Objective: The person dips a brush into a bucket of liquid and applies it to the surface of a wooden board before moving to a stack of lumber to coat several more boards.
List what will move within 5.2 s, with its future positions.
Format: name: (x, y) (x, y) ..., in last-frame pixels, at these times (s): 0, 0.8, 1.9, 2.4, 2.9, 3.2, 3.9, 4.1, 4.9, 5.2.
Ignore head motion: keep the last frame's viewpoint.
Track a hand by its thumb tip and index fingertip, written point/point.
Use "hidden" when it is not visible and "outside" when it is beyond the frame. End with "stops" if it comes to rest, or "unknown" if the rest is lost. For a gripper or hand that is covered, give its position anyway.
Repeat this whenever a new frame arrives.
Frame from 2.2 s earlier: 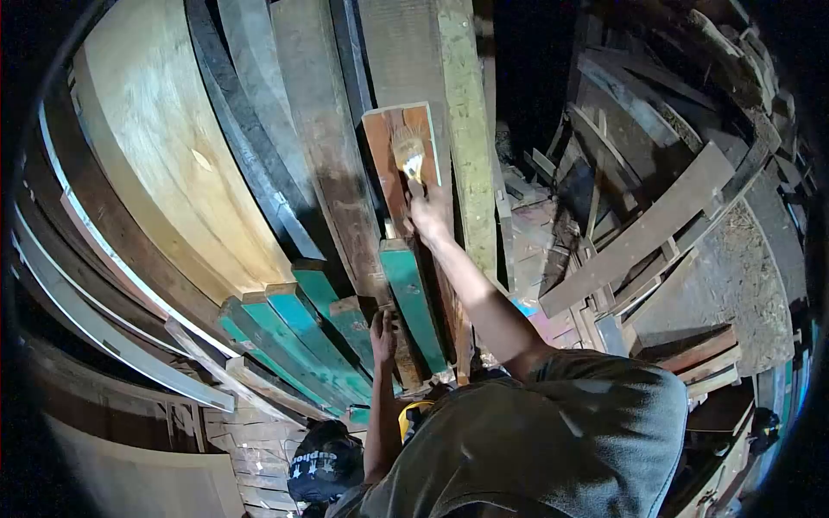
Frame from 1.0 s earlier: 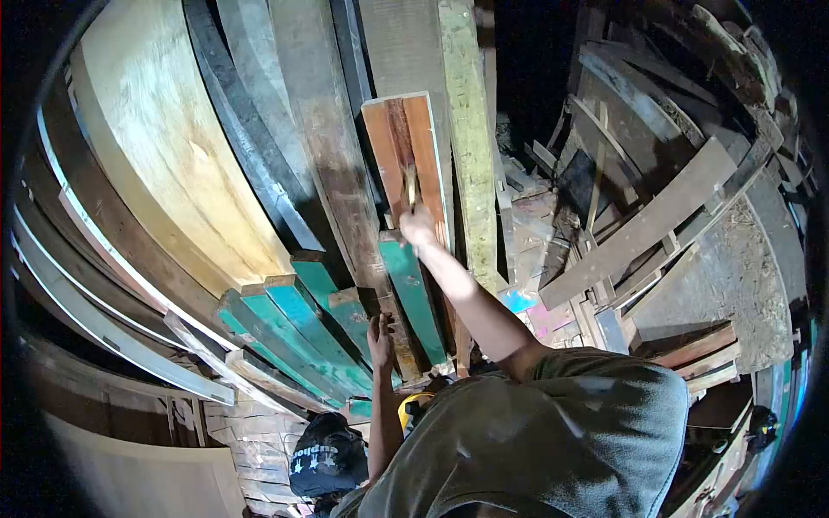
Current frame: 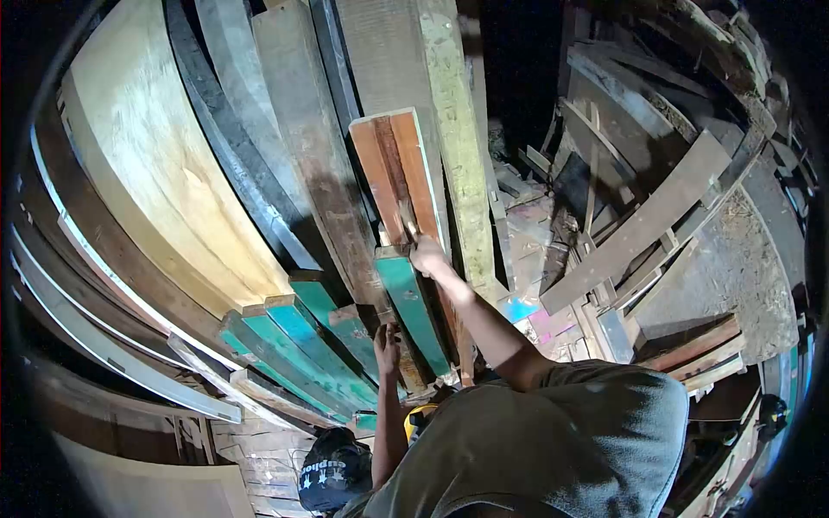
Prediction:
paintbrush with wooden handle: (409, 224) (388, 127) (389, 137) (404, 217) (399, 184) (390, 142) (429, 263) (428, 266) (420, 246) (428, 269)
right hand: (412, 248)/(417, 250) (388, 145)/(393, 151) (388, 158)/(394, 160) (402, 249)/(407, 249) (398, 207)/(404, 210) (390, 161)/(388, 170) (428, 277)/(432, 275) (429, 281)/(433, 277) (427, 264)/(427, 254) (436, 282)/(437, 274)

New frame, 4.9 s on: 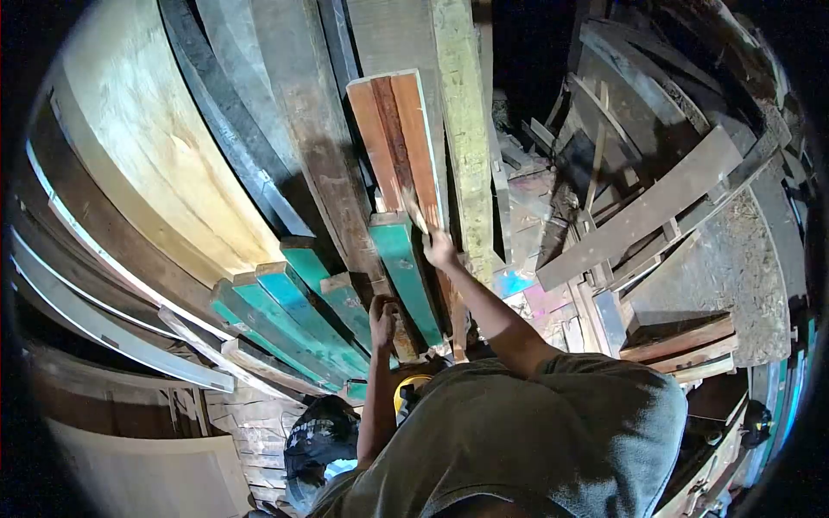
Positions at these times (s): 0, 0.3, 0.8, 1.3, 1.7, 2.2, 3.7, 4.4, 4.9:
paintbrush with wooden handle: (417, 214) (424, 238) (416, 186) (428, 252) (427, 249) (419, 206) (427, 269) (417, 211) (433, 259)
short green painted plank: (405, 281) (405, 281) (405, 281) (405, 281) (410, 267) stops
left hand: (388, 299)/(392, 299) (394, 297)/(394, 294) (386, 233)/(375, 224) (403, 221)/(383, 206) (387, 186)/(367, 178) (388, 186)/(371, 177) stops
right hand: (424, 233)/(424, 223) (432, 252)/(434, 244) (426, 209)/(427, 197) (435, 266)/(433, 257) (435, 259)/(433, 253) (429, 233)/(431, 220) (429, 279)/(428, 281) (427, 231)/(426, 237) (441, 267)/(442, 272)

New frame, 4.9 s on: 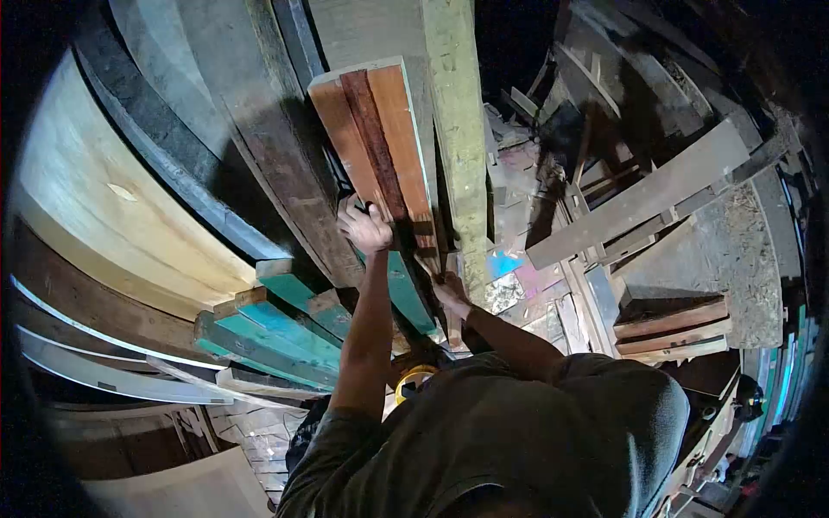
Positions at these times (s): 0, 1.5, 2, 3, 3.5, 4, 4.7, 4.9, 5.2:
paintbrush with wooden handle: (426, 267) (411, 228) (383, 231) (395, 236) (393, 235) (418, 278) (387, 245) (373, 237) (400, 268)
short green painted plank: (403, 281) (402, 294) (405, 295) (402, 315) (403, 322) (400, 325) (393, 331) stops
left hand: (372, 204)/(354, 197) (386, 279)/(361, 254) (387, 275)/(362, 247) (391, 320)/(365, 299) (385, 327)/(362, 305) (380, 335)/(356, 316) (369, 351)/(352, 333) stops
right hand: (436, 275)/(437, 280) (425, 238)/(438, 234) (401, 234)/(413, 230) (412, 238)/(420, 234) (414, 264)/(413, 244) (419, 282)/(420, 287) (385, 262)/(383, 271) (371, 260)/(373, 263) (397, 281)/(399, 283)

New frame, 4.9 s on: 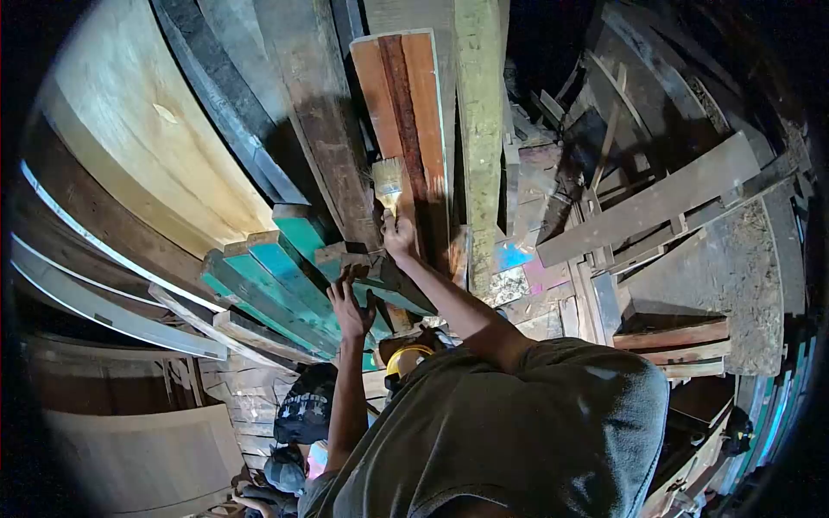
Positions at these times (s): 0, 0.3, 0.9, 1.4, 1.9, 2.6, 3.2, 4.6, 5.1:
paintbrush with wooden handle: (389, 190) (410, 228) (446, 242) (444, 169) (448, 230) (438, 138) (457, 241) (414, 232) (406, 236)
left hand: (367, 292)/(352, 270) (363, 292)/(351, 271) (372, 283)/(358, 261) (372, 285)/(357, 264) (377, 280)/(356, 262) (375, 278)/(360, 259) (376, 277)/(361, 258) (363, 287)/(353, 269) (362, 287)/(351, 270)
right hand: (383, 211)/(385, 216) (405, 240)/(407, 243) (432, 243)/(433, 248) (445, 189)/(441, 203) (442, 231)/(441, 241) (440, 156)/(435, 170) (452, 251)/(454, 257) (406, 234)/(406, 240) (403, 244)/(404, 242)

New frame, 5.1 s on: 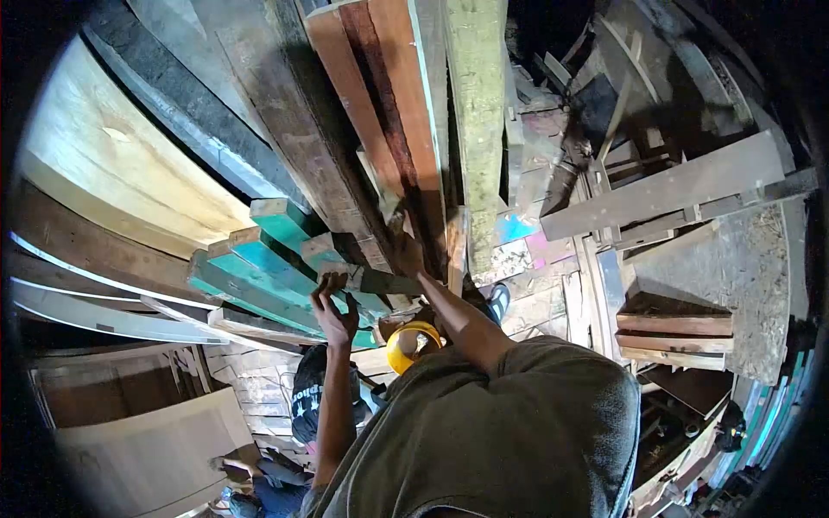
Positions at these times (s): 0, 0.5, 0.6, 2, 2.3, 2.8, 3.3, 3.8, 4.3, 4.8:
paintbrush with wooden handle: (396, 225) (419, 261) (412, 247) (450, 217) (436, 223) (443, 250) (440, 231) (426, 137) (442, 201) (461, 253)
short green painted plank: (376, 281) (371, 276) (370, 277) (394, 252) (391, 247) (399, 232) (397, 233) (395, 252) (392, 263) (395, 261)
left hand: (346, 295)/(333, 279) (347, 293)/(334, 275) (347, 293)/(333, 276) (372, 231)/(356, 204) (374, 233)/(358, 201) (373, 232)/(361, 200) (378, 231)/(362, 200) (374, 232)/(357, 202) stops
right hand: (393, 235)/(394, 231) (409, 251)/(411, 249) (408, 243)/(410, 241) (452, 237)/(453, 236) (441, 233)/(443, 234) (440, 260)/(440, 267) (437, 245)/(435, 245) (430, 158)/(427, 175) (436, 221)/(441, 227) (455, 265)/(457, 265)

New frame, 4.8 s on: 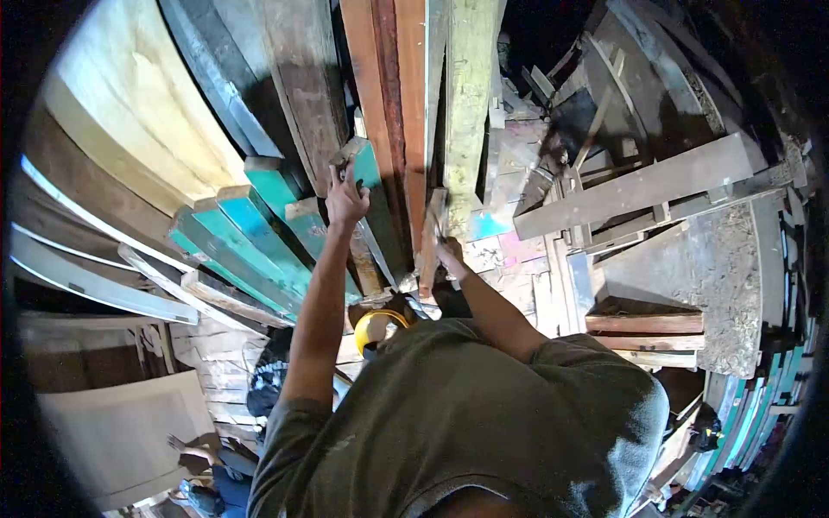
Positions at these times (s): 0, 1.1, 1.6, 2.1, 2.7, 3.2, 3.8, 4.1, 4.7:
paintbrush with wooden handle: (438, 232) (412, 214) (441, 211) (471, 189) (469, 15) (466, 117) (495, 6) (464, 89) (460, 176)
left hand: (363, 190)/(350, 156) (368, 183)/(355, 153) (366, 186)/(351, 156) (373, 183)/(366, 181) (417, 199)/(411, 205) (440, 220)/(435, 227) (451, 228)/(449, 236) (445, 235)/(442, 243) (433, 266)/(430, 271)
right hand: (431, 243)/(433, 244) (405, 227)/(414, 221) (443, 233)/(444, 231) (483, 211)/(484, 201) (486, 39)/(482, 16) (497, 123)/(487, 114) (514, 24)/(504, 6) (487, 102)/(478, 90) (490, 174)/(480, 171)

